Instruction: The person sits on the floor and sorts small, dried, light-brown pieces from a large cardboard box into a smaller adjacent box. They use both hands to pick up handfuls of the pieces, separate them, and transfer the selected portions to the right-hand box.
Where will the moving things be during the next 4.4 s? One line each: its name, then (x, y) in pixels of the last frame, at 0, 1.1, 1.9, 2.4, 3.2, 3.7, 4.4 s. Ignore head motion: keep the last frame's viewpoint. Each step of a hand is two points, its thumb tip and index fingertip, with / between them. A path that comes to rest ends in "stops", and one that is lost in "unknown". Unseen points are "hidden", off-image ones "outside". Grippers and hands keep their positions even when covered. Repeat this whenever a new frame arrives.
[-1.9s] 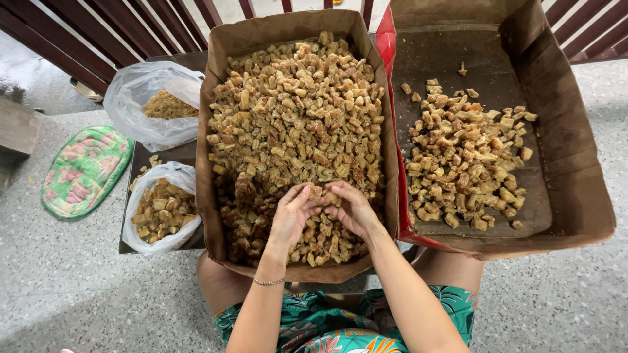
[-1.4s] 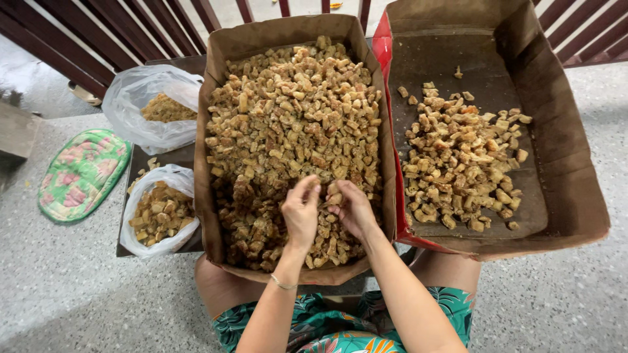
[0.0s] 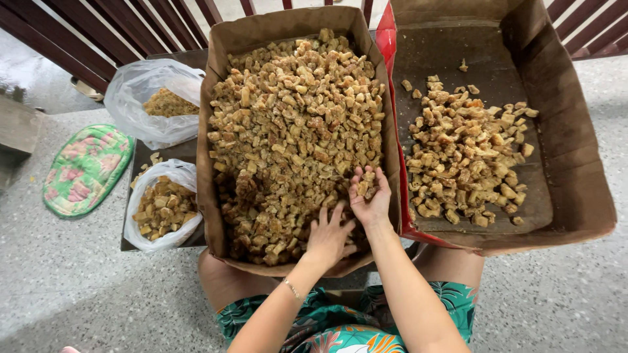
handful of dried light-brown pieces: (367, 183) (345, 193) (344, 196) (355, 186) (337, 200) (350, 196) (355, 187)
left hand: (352, 250)/(351, 224) (320, 184)/(324, 176) (329, 187)/(338, 172) (319, 231)/(325, 224) (330, 182)/(329, 181) (345, 174)/(348, 168) (338, 199)/(345, 195)
right hand: (379, 169)/(370, 169) (369, 167)/(336, 164) (356, 170)/(333, 173) (375, 167)/(356, 166) (342, 178)/(332, 180) (361, 173)/(344, 168) (370, 169)/(355, 167)

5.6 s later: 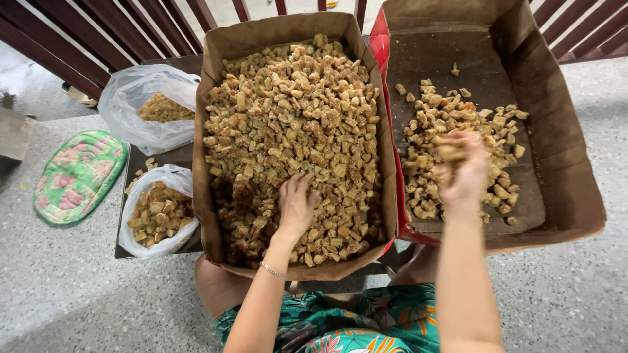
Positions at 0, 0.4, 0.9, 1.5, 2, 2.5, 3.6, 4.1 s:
left hand: (317, 192)/(310, 172) (362, 208)/(350, 174) (313, 224)/(308, 201) (317, 197)/(334, 166) (306, 178)/(311, 159) (316, 231)/(312, 213) (325, 177)/(337, 162) (345, 197)/(331, 184)
right hand: (473, 132)/(454, 137) (462, 129)/(480, 120) (354, 176)/(348, 174) (358, 171)/(332, 171) (364, 171)/(334, 164) (370, 172)/(355, 168) (360, 170)/(335, 167) (351, 177)/(333, 166)

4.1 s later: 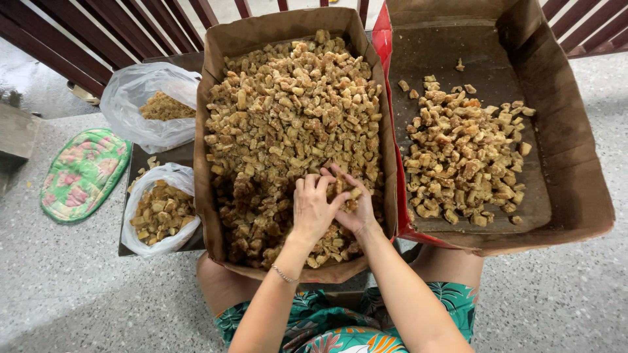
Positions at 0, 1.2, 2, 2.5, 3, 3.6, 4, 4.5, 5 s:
handful of dried light-brown pieces: (344, 193) (347, 190) (468, 130) hidden hidden hidden hidden hidden hidden
handful of dried light-brown pieces: hidden hidden hidden (309, 231) (335, 199) (334, 196) (328, 195) (325, 195) (319, 194)
left hand: (344, 197)/(330, 183) (313, 193)/(312, 176) (327, 263)/(320, 227) (324, 235)/(316, 228) (312, 183)/(310, 175) (315, 198)/(319, 187) (312, 189)/(315, 184) (303, 186)/(310, 180) (296, 187)/(305, 185)
right hand: (350, 176)/(332, 165) (360, 173)/(346, 163) (507, 107)/(479, 109) (397, 152)/(390, 153) (359, 173)/(331, 169) (349, 175)/(328, 174) (331, 186)/(321, 186) (339, 184)/(329, 176) (328, 193)/(324, 175)

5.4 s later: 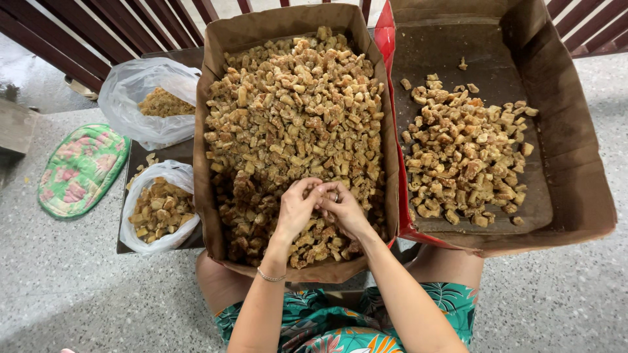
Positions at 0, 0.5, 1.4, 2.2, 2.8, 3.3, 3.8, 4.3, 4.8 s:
handful of dried light-brown pieces: (328, 199) (327, 199) (339, 192) (366, 178) (353, 183) (343, 187) (345, 187) (343, 197) (334, 193)
left hand: (320, 188)/(319, 180) (316, 186)/(318, 179) (342, 207)/(337, 189) (354, 252)/(352, 240) (298, 209)/(291, 198) (329, 175)/(331, 162) (320, 169)/(327, 158) (341, 180)/(334, 175) (322, 171)/(321, 168)
right hand: (320, 197)/(321, 189) (330, 187)/(323, 187) (366, 173)/(336, 167) (392, 165)/(376, 158) (379, 167)/(358, 160) (366, 167)/(337, 163) (362, 173)/(339, 161) (354, 171)/(329, 175) (342, 176)/(332, 177)

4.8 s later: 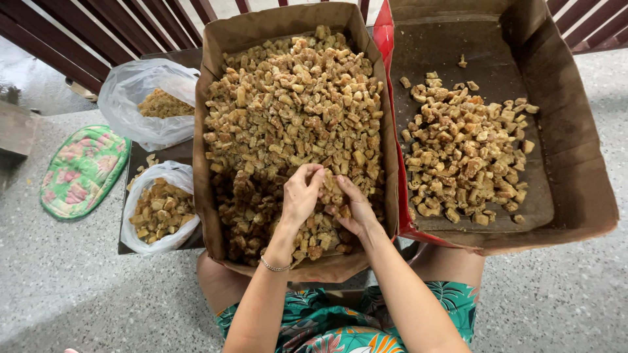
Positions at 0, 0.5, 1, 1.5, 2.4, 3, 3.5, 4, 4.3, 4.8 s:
handful of dried light-brown pieces: (334, 193) (339, 192) (348, 189) (458, 136) hidden hidden hidden hidden hidden hidden
handful of dried light-brown pieces: hidden hidden hidden hidden (343, 198) (319, 195) (322, 198) (313, 195) stops
left hand: (321, 171)/(321, 168) (309, 166)/(320, 161) (292, 171)/(296, 166) (242, 181)/(226, 171) (282, 179)/(275, 167) (311, 196)/(315, 182) (312, 200)/(313, 184) (299, 193)/(305, 182) (311, 201)/(309, 181) (313, 195)/(317, 184)
right hand: (342, 176)/(332, 177) (356, 171)/(341, 174) (369, 167)/(341, 161) (503, 102)/(502, 103) (347, 174)/(336, 179) (335, 179)/(320, 181) (336, 181)/(330, 179) (325, 192)/(319, 188) (337, 181)/(335, 186) (320, 192)/(316, 190)

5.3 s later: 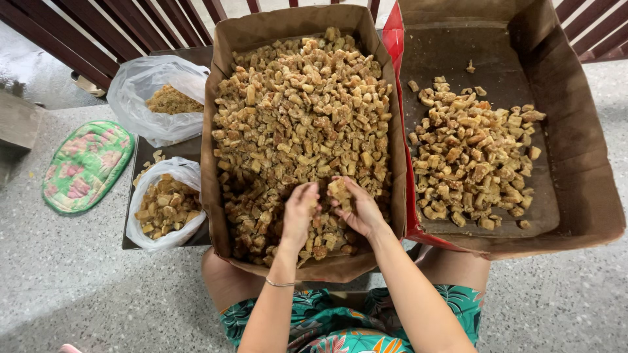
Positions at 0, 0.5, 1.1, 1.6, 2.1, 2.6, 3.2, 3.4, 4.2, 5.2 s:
handful of dried light-brown pieces: (339, 192) (336, 193) (341, 193) (351, 191) (488, 147) hidden hidden hidden hidden hidden
clump of dried light-brown pieces: hidden hidden hidden hidden hidden hidden (339, 196) (341, 194) (315, 190) (326, 193)
left hand: (314, 190)/(317, 186) (315, 188)/(323, 186) (316, 186)/(322, 180) (280, 181)/(281, 172) (288, 209)/(265, 188) (311, 211)/(292, 196) (308, 186)/(310, 180) (309, 189)/(305, 173) (306, 191)/(315, 188) (319, 193)/(323, 187)
right hand: (348, 180)/(335, 180) (352, 176)/(338, 186) (353, 178)/(342, 174) (363, 166)/(343, 172) (508, 119)/(521, 114) (349, 171)/(340, 171) (353, 174)/(335, 175) (357, 174)/(341, 172) (342, 188)/(334, 174) (342, 183)/(329, 184)

